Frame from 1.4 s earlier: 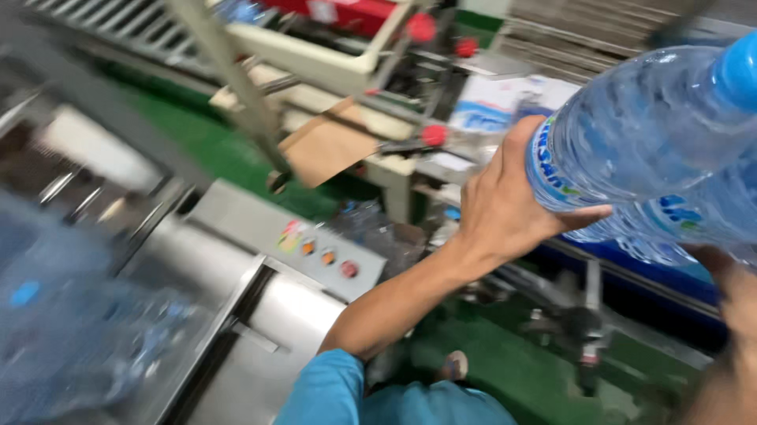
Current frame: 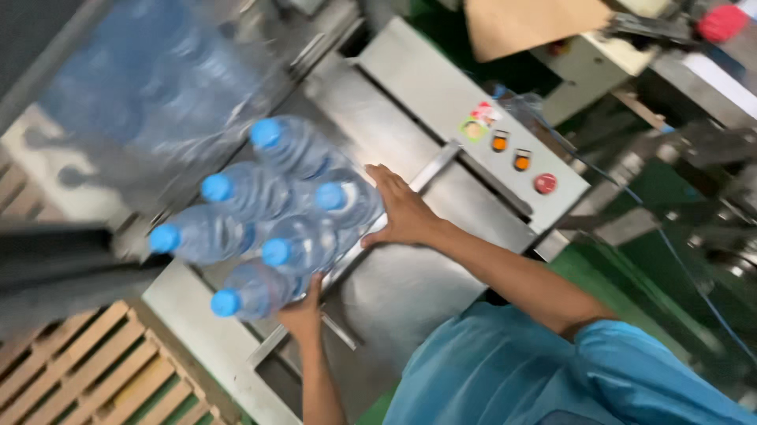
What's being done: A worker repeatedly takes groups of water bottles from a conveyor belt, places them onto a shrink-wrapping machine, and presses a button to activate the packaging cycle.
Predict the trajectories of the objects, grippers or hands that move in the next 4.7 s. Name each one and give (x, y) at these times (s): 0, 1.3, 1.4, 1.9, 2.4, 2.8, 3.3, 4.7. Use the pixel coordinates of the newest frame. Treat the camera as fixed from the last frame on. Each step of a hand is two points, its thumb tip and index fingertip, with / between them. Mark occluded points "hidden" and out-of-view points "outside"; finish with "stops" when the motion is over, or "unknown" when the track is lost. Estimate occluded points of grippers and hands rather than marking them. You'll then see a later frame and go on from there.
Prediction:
three blue-capped water bottles: hidden outside outside outside outside outside (653, 198) (251, 221)
left hand: (322, 281)/(280, 276) (724, 256)/(729, 228) outside outside outside outside (560, 281)/(455, 203) (359, 300)/(336, 292)
right hand: (366, 248)/(369, 178) outside outside outside outside outside (616, 210)/(683, 169) (483, 213)/(484, 185)

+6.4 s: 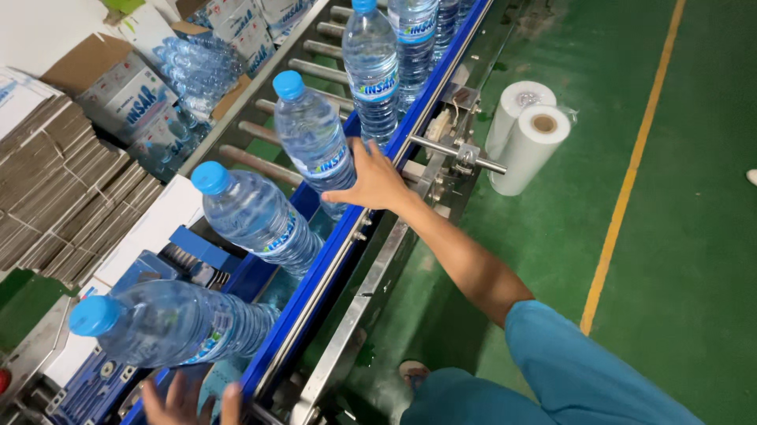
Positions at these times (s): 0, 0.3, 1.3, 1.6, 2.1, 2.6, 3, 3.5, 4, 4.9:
three blue-capped water bottles: (254, 221) (218, 269) outside outside outside outside outside outside outside hidden
left hand: (233, 371)/(145, 390) (241, 345)/(153, 378) outside outside outside outside outside outside outside outside
right hand: (323, 205)/(345, 149) (297, 274)/(305, 206) outside outside outside outside outside outside outside (339, 308)/(365, 234)

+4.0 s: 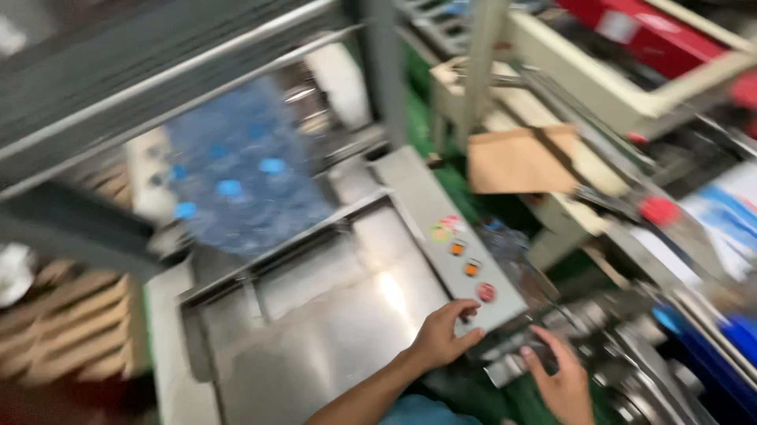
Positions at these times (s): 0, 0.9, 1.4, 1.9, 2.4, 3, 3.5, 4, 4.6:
three blue-capped water bottles: hidden outside outside outside (363, 211) (251, 233) stops
left hand: (482, 340)/(478, 313) outside outside outside/(695, 202) (338, 255)/(294, 226) (256, 262)/(212, 267) (266, 271)/(215, 277) (419, 302)/(415, 285) outside
right hand: (527, 355)/(531, 336) outside outside outside (409, 243)/(436, 213) (295, 249)/(307, 216) (310, 257)/(340, 204) (522, 354)/(561, 321) outside

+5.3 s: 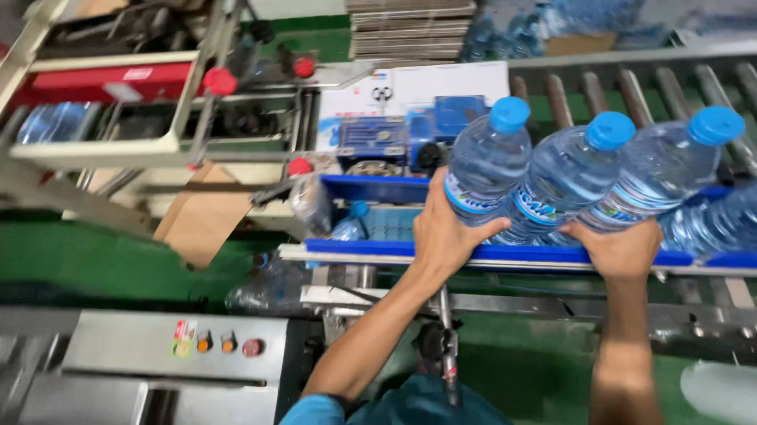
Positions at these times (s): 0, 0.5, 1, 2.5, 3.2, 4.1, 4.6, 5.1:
three blue-capped water bottles: (562, 179) (382, 210) outside outside outside outside outside hidden
left hand: (509, 229)/(450, 171) (328, 308)/(236, 224) outside outside outside outside outside (324, 408)/(298, 373)
right hand: (563, 226)/(611, 199) (477, 219)/(507, 203) (202, 391)/(204, 338) (293, 335)/(267, 316) (277, 347)/(265, 323) outside/(291, 420) outside outside

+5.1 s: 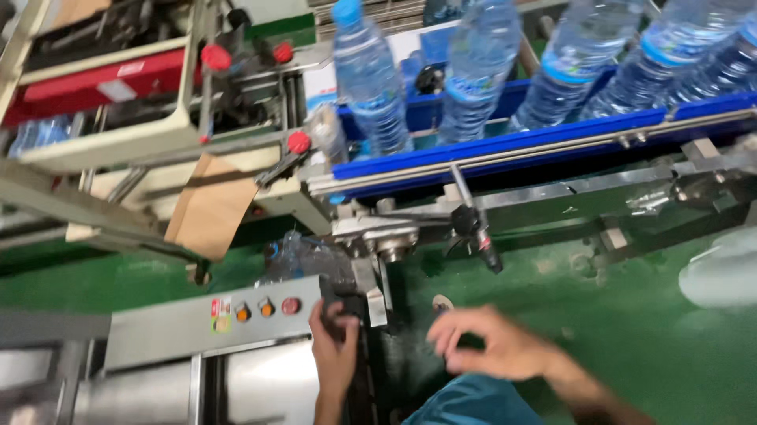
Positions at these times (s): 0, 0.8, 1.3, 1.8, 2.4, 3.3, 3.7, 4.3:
three blue-capped water bottles: (478, 71) (440, 90) (451, 65) (295, 228) outside outside stops
three blue-capped water bottles: hidden hidden hidden hidden hidden hidden (548, 79) (492, 92)
left hand: (351, 328)/(321, 307) (420, 148)/(356, 121) (402, 140)/(324, 93) (244, 343)/(168, 324) outside outside (358, 261)/(347, 244) (445, 151)/(384, 120)
right hand: (447, 364)/(436, 349) (474, 142)/(532, 92) (525, 98)/(512, 66) (439, 191)/(391, 215) outside (259, 391)/(250, 365) (465, 251)/(459, 235) (539, 131)/(595, 100)

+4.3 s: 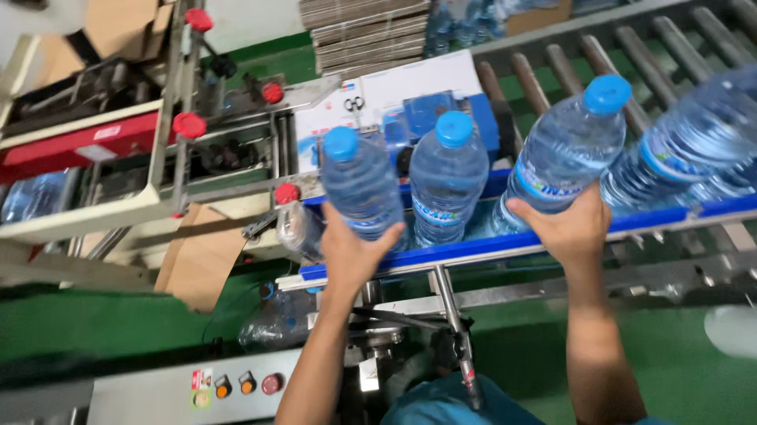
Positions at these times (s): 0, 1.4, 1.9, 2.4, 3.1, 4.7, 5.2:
three blue-capped water bottles: (447, 183) outside outside outside outside hidden hidden
three blue-capped water bottles: hidden hidden hidden hidden hidden (392, 208) (263, 334)
left hand: (403, 236)/(338, 199) outside outside outside outside (378, 262)/(302, 236) outside/(152, 384)
right hand: (511, 206)/(574, 176) outside outside (216, 421)/(210, 406) (293, 401)/(276, 372) (428, 248)/(481, 197) (319, 338)/(315, 298)

